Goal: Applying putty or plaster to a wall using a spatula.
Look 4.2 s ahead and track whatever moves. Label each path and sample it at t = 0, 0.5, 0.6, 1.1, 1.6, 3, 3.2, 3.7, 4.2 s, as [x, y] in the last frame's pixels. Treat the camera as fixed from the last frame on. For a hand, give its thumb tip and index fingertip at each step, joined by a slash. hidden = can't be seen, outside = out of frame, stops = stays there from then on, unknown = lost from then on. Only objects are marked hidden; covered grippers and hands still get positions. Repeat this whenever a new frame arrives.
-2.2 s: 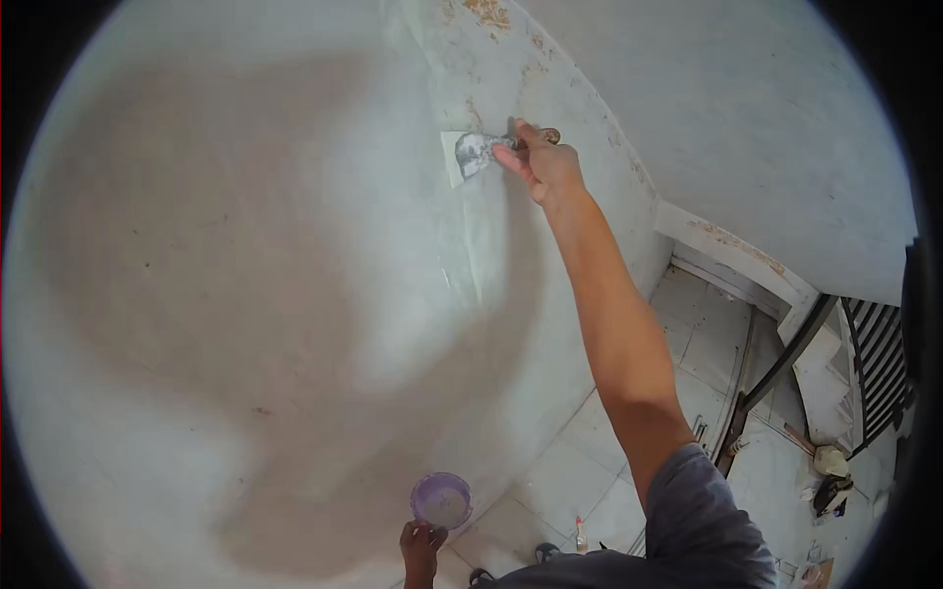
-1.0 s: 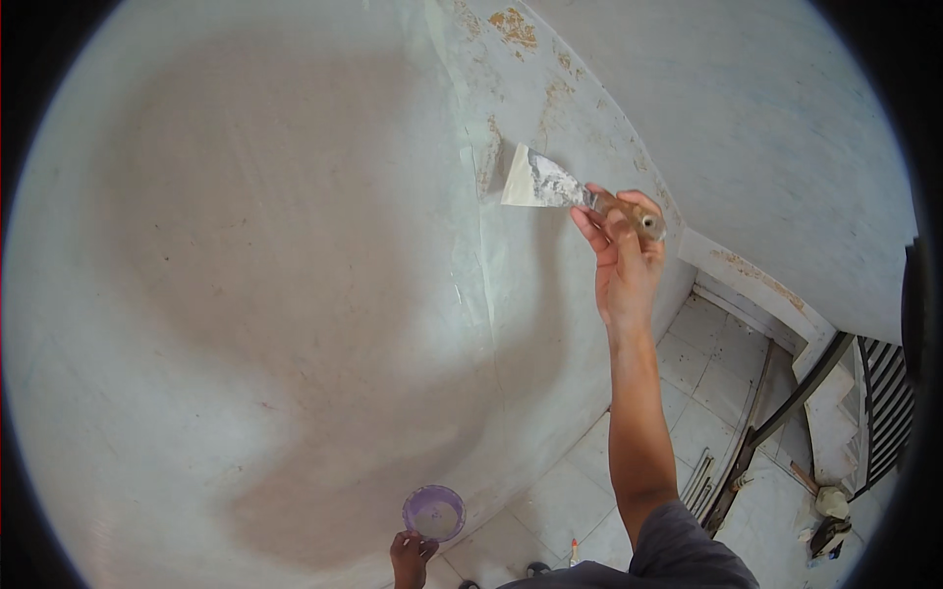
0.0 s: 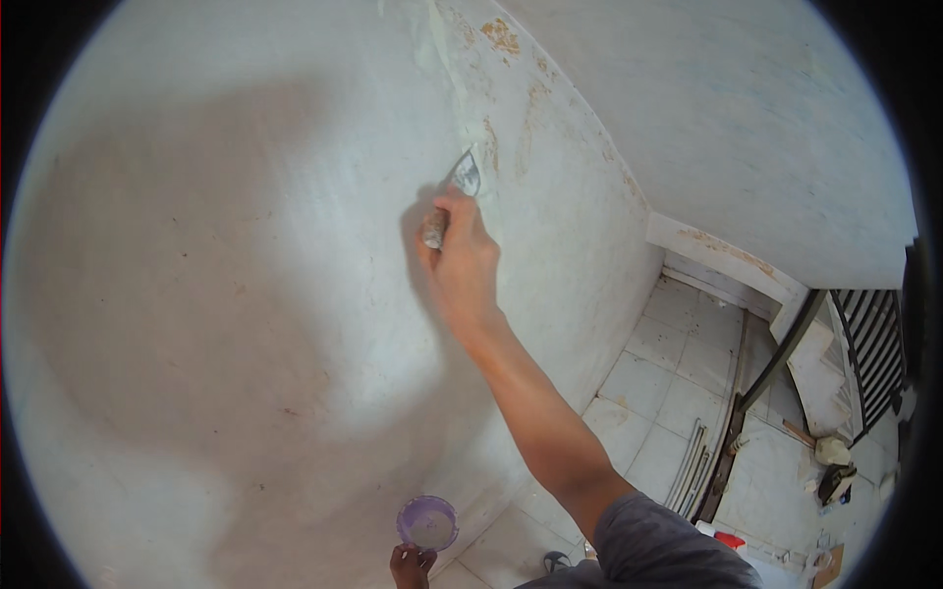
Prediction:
putty knife with wooden handle: [454, 196] [498, 235] [521, 202] [491, 218] [560, 155] [538, 145] [557, 156] [569, 183] [557, 163]
right hand: [429, 224]/[444, 200] [487, 249]/[509, 231] [516, 217]/[538, 204] [492, 234]/[509, 219] [597, 139]/[587, 154] [568, 117]/[566, 135] [586, 143]/[598, 160] [584, 186]/[588, 177] [586, 177]/[585, 162]

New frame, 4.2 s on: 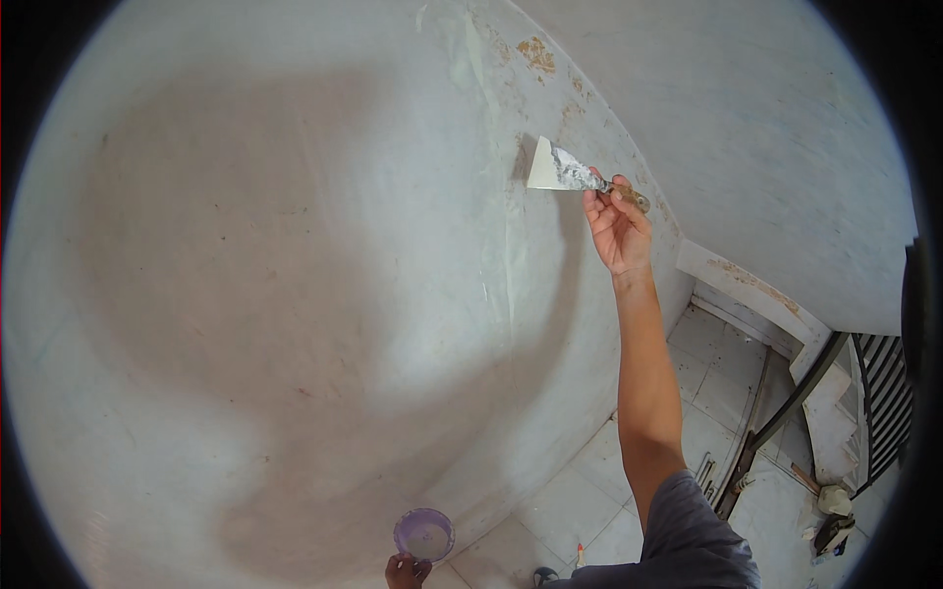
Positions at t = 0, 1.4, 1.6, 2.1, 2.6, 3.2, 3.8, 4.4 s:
putty knife with wooden handle: [589, 178] [543, 156] [570, 161] [584, 185] [526, 193] [457, 196] [470, 211] [519, 200]
purple plastic bowl of putty: [424, 536] [442, 525] [445, 524] [442, 527] [438, 527] [409, 539] [419, 533] [419, 532]
left hand: [407, 555]/[408, 558] [423, 548]/[423, 551] [426, 546]/[428, 548] [424, 548]/[426, 551] [417, 546]/[417, 549] [389, 555]/[391, 558] [398, 550]/[401, 553] [400, 551]/[401, 553]
right hand: [617, 195]/[617, 179] [572, 159]/[578, 143] [588, 166]/[596, 152] [599, 194]/[610, 182] [521, 208]/[536, 194] [450, 227]/[454, 211] [476, 221]/[488, 214] [507, 200]/[519, 199]

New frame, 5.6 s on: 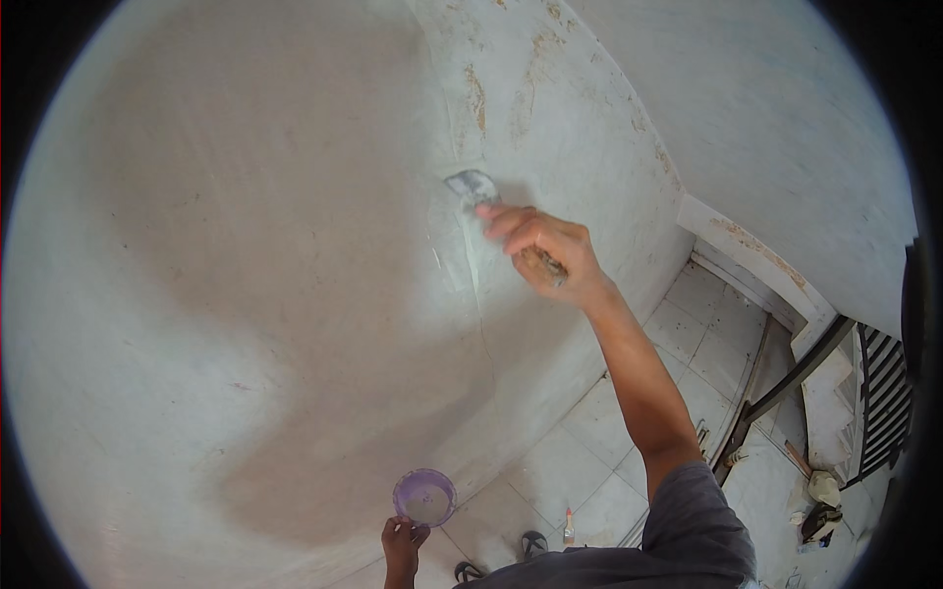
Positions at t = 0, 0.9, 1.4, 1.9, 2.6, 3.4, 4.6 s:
putty knife with wooden handle: [498, 215] [499, 266] [489, 348] [529, 330] [499, 295] [454, 259] [447, 469]
purple plastic bowl of putty: [424, 498] [421, 506] [412, 514] [402, 509] [397, 508] [405, 506] [442, 472]
left hand: [406, 519]/[406, 523] [401, 527]/[403, 531] [387, 530]/[387, 533] [378, 525]/[379, 529] [378, 526]/[380, 529] [383, 525]/[387, 528] [422, 491]/[424, 492]
right hand: [516, 244]/[520, 252] [512, 290]/[518, 300] [505, 372]/[507, 381] [548, 342]/[554, 328] [501, 291]/[503, 286] [486, 256]/[489, 237] [446, 468]/[446, 461]

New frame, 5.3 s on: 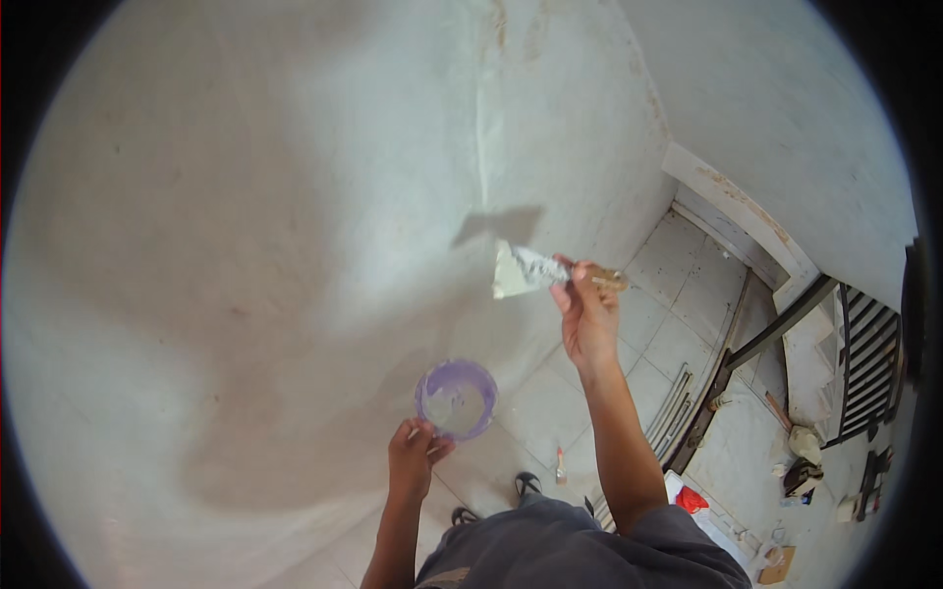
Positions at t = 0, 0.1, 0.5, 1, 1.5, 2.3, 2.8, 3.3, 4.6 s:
putty knife with wooden handle: [557, 271] [584, 232] [571, 179] [516, 152] [548, 152] [529, 194] [535, 179] [535, 156] [524, 111]
purple plastic bowl of putty: [455, 399] [453, 400] [435, 409] [437, 416] [430, 416] [429, 424] [410, 430] [408, 432] [403, 436]
left hand: [428, 421]/[429, 427] [426, 424]/[427, 429] [409, 434]/[410, 440] [413, 441]/[415, 448] [408, 441]/[411, 447] [405, 447]/[408, 453] [387, 453]/[390, 457] [386, 454]/[389, 459] [382, 459]/[385, 464]
right hand: [584, 271]/[579, 265] [607, 230]/[601, 224] [591, 169]/[578, 174] [531, 131]/[529, 149] [563, 138]/[562, 150] [533, 191]/[537, 191] [540, 168]/[541, 170] [540, 141]/[543, 143] [512, 111]/[516, 115]

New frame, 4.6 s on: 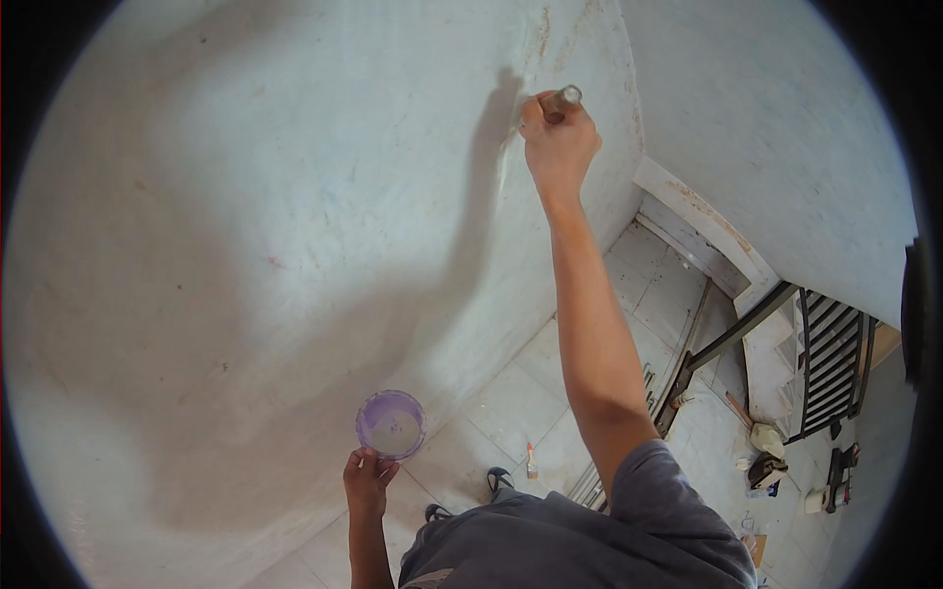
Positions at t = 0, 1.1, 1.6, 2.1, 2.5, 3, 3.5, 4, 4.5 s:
putty knife with wooden handle: [548, 107] [544, 149] [519, 194] [527, 239] [545, 202] [543, 162] [556, 111] [579, 227] [526, 263]
purple plastic bowl of putty: [390, 424] [399, 424] [416, 415] [417, 417] [411, 420] [396, 426] [391, 427] [394, 428] [386, 431]
left hand: [369, 449]/[372, 454] [375, 449]/[377, 455] [392, 439]/[394, 447] [394, 441]/[395, 448] [388, 444]/[390, 450] [374, 449]/[376, 454] [369, 449]/[371, 455] [368, 450]/[370, 456] [362, 453]/[364, 458]
right hand: [538, 106]/[539, 110] [543, 165]/[540, 157] [527, 213]/[526, 209] [526, 257]/[527, 251] [554, 200]/[554, 199] [548, 155]/[551, 156] [564, 103]/[562, 106] [590, 233]/[592, 221] [528, 268]/[533, 263]

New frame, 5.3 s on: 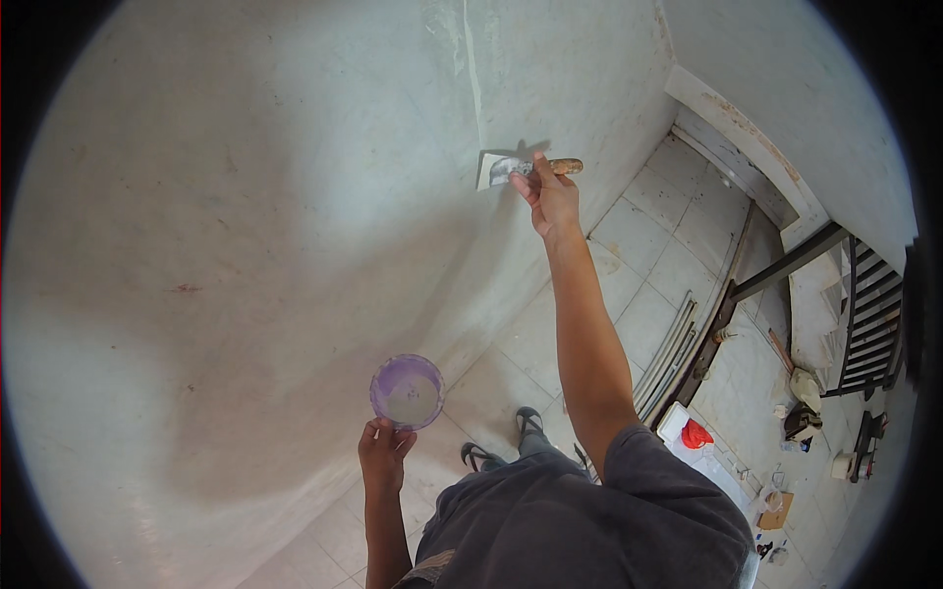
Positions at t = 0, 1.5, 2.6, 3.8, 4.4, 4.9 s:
putty knife with wooden handle: [526, 169] [522, 180] [537, 182] [521, 187] [535, 186] [523, 196]
right hand: [539, 154]/[534, 165] [522, 176]/[518, 174] [537, 184]/[539, 173] [516, 196]/[515, 187] [527, 195]/[527, 185] [515, 205]/[513, 195]

